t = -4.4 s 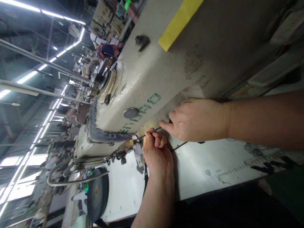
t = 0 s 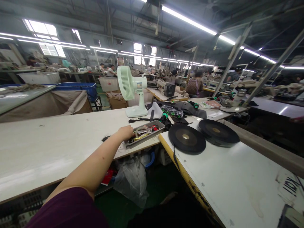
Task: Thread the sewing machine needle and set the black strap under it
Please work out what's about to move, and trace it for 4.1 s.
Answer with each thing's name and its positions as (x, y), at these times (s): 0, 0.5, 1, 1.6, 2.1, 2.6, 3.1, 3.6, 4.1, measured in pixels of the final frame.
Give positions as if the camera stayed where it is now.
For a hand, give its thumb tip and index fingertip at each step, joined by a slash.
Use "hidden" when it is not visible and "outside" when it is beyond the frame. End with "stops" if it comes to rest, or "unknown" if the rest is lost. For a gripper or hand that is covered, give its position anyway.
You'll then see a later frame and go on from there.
wooden-handled screwdriver: hidden (124, 124) (195, 172) outside hidden outside outside outside outside
black strap: (176, 160) (176, 160) outside outside stops
left hand: (134, 134)/(132, 132) (123, 123)/(123, 126) (190, 175)/(188, 179) outside unknown

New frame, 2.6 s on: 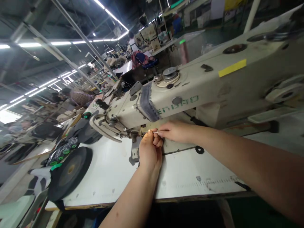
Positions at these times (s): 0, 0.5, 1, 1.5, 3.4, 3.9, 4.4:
wooden-handled screwdriver: (157, 132) (158, 130) (157, 131) (155, 131) (153, 130) (153, 130) (150, 130)
right hand: (158, 133)/(161, 139) (158, 131)/(159, 136) (158, 130)/(158, 134) stops

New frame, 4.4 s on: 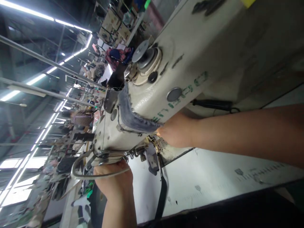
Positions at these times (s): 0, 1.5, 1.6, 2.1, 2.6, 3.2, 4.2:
wooden-handled screwdriver: (157, 133) (164, 130) (164, 130) (165, 129) (167, 129) (171, 114) (174, 118)
left hand: (123, 157)/(111, 162) (162, 128)/(166, 130) (162, 128)/(165, 131) (168, 131)/(169, 134) (168, 131)/(168, 134) (149, 167)/(151, 171) (147, 147)/(147, 145)
right hand: (166, 133)/(167, 135) (165, 127)/(168, 135) (165, 128)/(168, 134) (164, 129)/(168, 131) (165, 128)/(168, 132) (172, 116)/(171, 114) (149, 141)/(150, 140)

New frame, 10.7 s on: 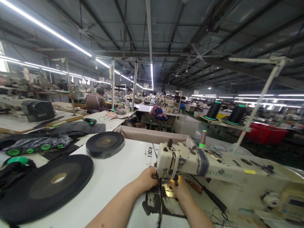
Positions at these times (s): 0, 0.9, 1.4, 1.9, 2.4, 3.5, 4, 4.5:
left hand: (155, 183)/(160, 180) (156, 183)/(160, 181) (156, 183)/(160, 181) (156, 183)/(160, 180) (156, 184)/(161, 180) (154, 181)/(157, 176) (150, 176)/(153, 173) (149, 170)/(150, 165)
right hand: (169, 179)/(167, 182) (167, 178)/(168, 183) (169, 181)/(169, 184) (170, 180)/(169, 183) (168, 179)/(167, 184) (172, 180)/(172, 185) (181, 173)/(181, 175) (179, 178)/(177, 179)

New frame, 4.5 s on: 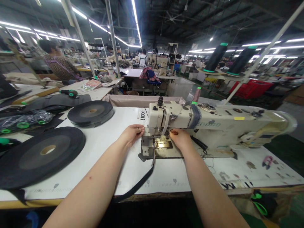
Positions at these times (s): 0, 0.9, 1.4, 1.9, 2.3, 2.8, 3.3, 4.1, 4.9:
left hand: (142, 130)/(143, 126) (145, 130)/(142, 129) (148, 134)/(144, 131) (152, 140)/(147, 136) (152, 146)/(149, 141) (151, 146)/(152, 145) (155, 149)/(154, 143) (156, 144)/(150, 149) (150, 138)/(150, 138)
right hand: (171, 133)/(169, 134) (172, 135)/(169, 133) (178, 135)/(174, 132) (164, 136)/(164, 137) (158, 140)/(159, 142) (155, 144)/(154, 142) (156, 145)/(156, 145) (157, 142)/(157, 142) unknown

